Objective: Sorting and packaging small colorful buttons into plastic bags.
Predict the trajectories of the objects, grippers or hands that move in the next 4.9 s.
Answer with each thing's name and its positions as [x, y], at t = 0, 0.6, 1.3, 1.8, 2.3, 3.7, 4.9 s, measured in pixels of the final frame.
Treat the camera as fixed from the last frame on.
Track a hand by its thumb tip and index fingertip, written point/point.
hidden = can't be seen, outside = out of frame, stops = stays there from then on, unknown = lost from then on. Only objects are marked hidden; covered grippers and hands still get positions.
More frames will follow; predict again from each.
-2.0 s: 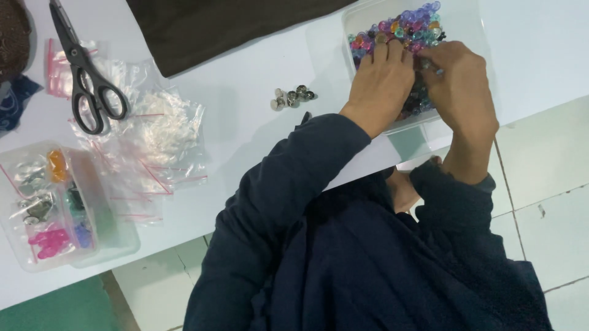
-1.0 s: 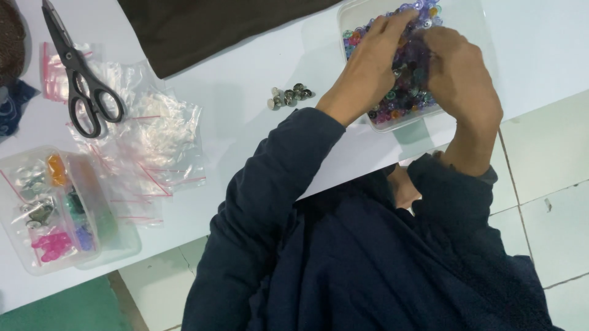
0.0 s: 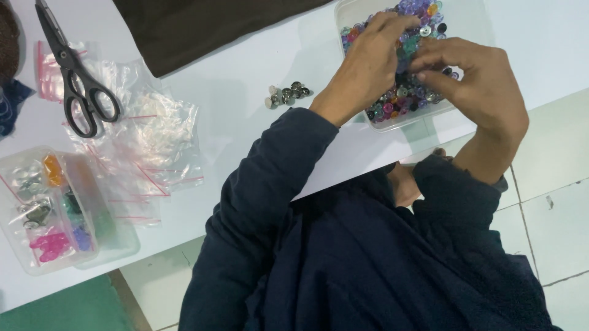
left hand: [392, 48]/[417, 18] [395, 45]/[421, 29] [312, 92]/[314, 88] [291, 113]/[276, 77] [294, 105]/[286, 80] [397, 30]/[423, 4] [379, 43]/[413, 30]
right hand: [419, 76]/[414, 69] [408, 80]/[406, 79] [325, 92]/[320, 84] [286, 100]/[287, 96] [289, 104]/[287, 94] [439, 39]/[435, 30] [395, 84]/[393, 74]

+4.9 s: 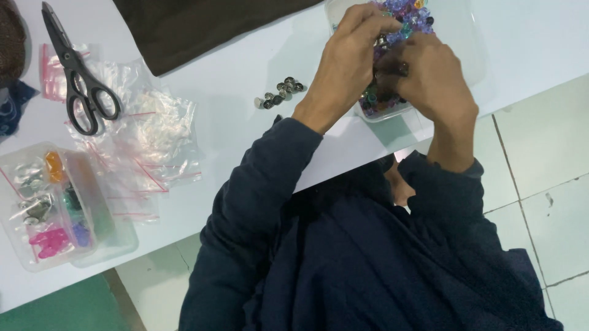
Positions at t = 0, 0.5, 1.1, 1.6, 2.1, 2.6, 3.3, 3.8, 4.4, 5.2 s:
left hand: [365, 39]/[396, 25] [334, 55]/[355, 43] [227, 96]/[239, 84] [275, 104]/[256, 88] [282, 111]/[266, 84] [282, 107]/[272, 86] [287, 106]/[276, 86] [289, 115]/[273, 82] [282, 111]/[277, 92] [294, 103]/[277, 76]
right hand: [383, 80]/[381, 71] [368, 46]/[366, 38] [377, 36]/[365, 31] [269, 90]/[261, 87] [289, 89]/[278, 69] [292, 113]/[286, 79] [285, 107]/[278, 85] [283, 105]/[279, 86] [286, 110]/[279, 92] [305, 90]/[307, 64]

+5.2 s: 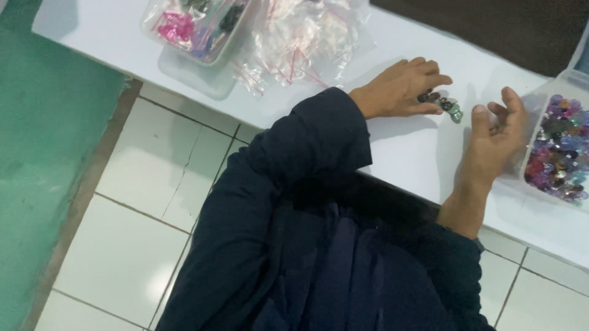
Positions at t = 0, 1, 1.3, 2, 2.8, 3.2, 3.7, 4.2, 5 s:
small clear zip bag with red seal: hidden hidden [260, 92] [471, 77] [462, 64] [465, 71] [455, 80] [430, 50] [434, 67]
left hand: [440, 113]/[450, 83] [248, 99]/[257, 88] [257, 95]/[256, 86] [481, 78]/[474, 78] [463, 69]/[453, 65] [468, 79]/[457, 73] [464, 100]/[487, 52] [434, 79]/[451, 29] [437, 91]/[453, 48]
right hand: [481, 107]/[508, 89] [271, 70]/[272, 75] [286, 59]/[270, 48] [504, 80]/[499, 63] [473, 82]/[482, 69] [457, 87]/[462, 85] [469, 90]/[467, 89] [424, 88]/[436, 80] [466, 76]/[465, 71]

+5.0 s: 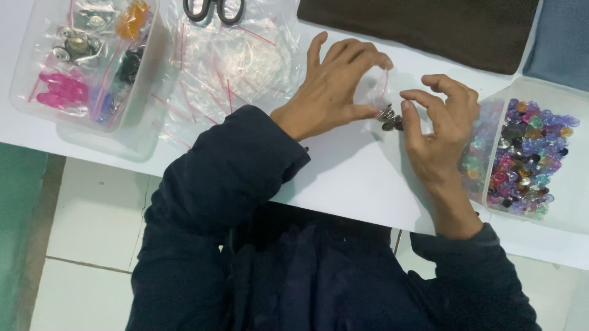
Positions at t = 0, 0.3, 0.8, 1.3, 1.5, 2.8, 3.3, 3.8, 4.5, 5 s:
small clear zip bag with red seal: [372, 90] [375, 81] [377, 101] [375, 65] [373, 68] [385, 108] [378, 83] [388, 108] [381, 98] [388, 116]
left hand: [380, 114]/[388, 69] [389, 105]/[387, 60] [381, 128]/[385, 87] [393, 85]/[385, 39] [390, 89]/[383, 46] [395, 135]/[396, 92] [391, 108]/[388, 61] [399, 133]/[401, 91] [388, 124]/[392, 82] [395, 142]/[402, 100]
right hand: [407, 100]/[404, 95] [378, 112]/[394, 108] [406, 102]/[409, 97] [379, 100]/[384, 89] [385, 95]/[393, 88] [417, 105]/[411, 98] [393, 117]/[399, 111] [423, 103]/[416, 99] [408, 114]/[412, 115] [432, 106]/[442, 96]

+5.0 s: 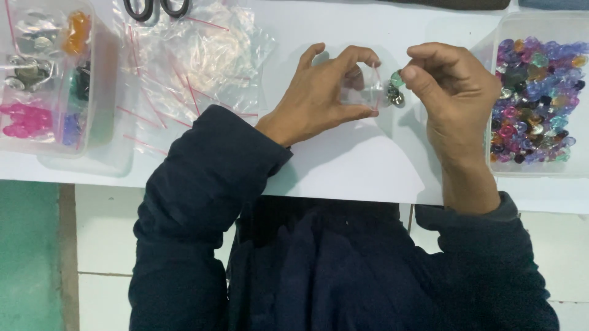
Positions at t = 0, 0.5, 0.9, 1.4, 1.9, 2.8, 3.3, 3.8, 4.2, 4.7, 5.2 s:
small clear zip bag with red seal: [363, 87] [354, 61] [361, 75] [359, 66] [358, 67] [350, 53] [364, 83] [350, 55] [366, 81] [344, 39] [360, 68]
small dark shiny button: hidden hidden [386, 102] [386, 102] [386, 102] [383, 98] [391, 81] hidden hidden hidden hidden
small dark shiny button: hidden hidden [404, 108] [404, 108] [404, 108] hidden hidden [391, 102] [392, 83] hidden hidden
small dark shiny button: hidden hidden [401, 95] [401, 95] [401, 87] hidden hidden hidden hidden [360, 81] [391, 66]
left hand: [376, 115]/[373, 67] [374, 91]/[362, 38] [377, 101]/[369, 51] [379, 95]/[368, 42] [375, 91]/[366, 42] [371, 79]/[355, 28] [376, 107]/[374, 61] [372, 81]/[357, 30] [379, 104]/[374, 60] [369, 62]/[346, 13] [374, 94]/[368, 46]
right hand: [405, 68]/[414, 54] [388, 78]/[390, 60] [399, 61]/[401, 51] [418, 59]/[413, 47] [407, 73]/[398, 58] [385, 105]/[378, 95] [403, 76]/[405, 64] [393, 108]/[387, 94] [399, 73]/[402, 63] [360, 88]/[361, 63] [391, 72]/[397, 53]

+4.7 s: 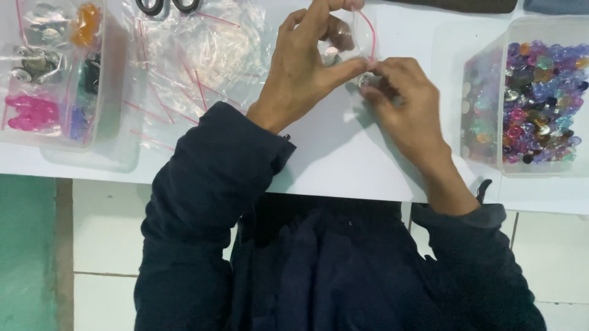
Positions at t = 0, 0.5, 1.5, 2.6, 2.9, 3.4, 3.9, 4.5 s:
small clear zip bag with red seal: [352, 39] [366, 69] [385, 85] [392, 69] [403, 79] [404, 81] [408, 77] [395, 83]
small dark shiny button: [366, 81] [399, 66] hidden hidden hidden hidden hidden hidden
left hand: [376, 62]/[356, 12] [379, 94]/[375, 47] [389, 82]/[390, 70] [384, 79]/[377, 88] [386, 90]/[383, 82] [382, 85]/[385, 83] [386, 86]/[384, 86] [379, 88]/[364, 90]
right hand: [365, 88]/[366, 63] [398, 72]/[404, 54] [405, 72]/[415, 51] [390, 77]/[389, 74] [381, 95]/[385, 84] [394, 98]/[401, 84] [395, 98]/[401, 90] [390, 91]/[398, 83]

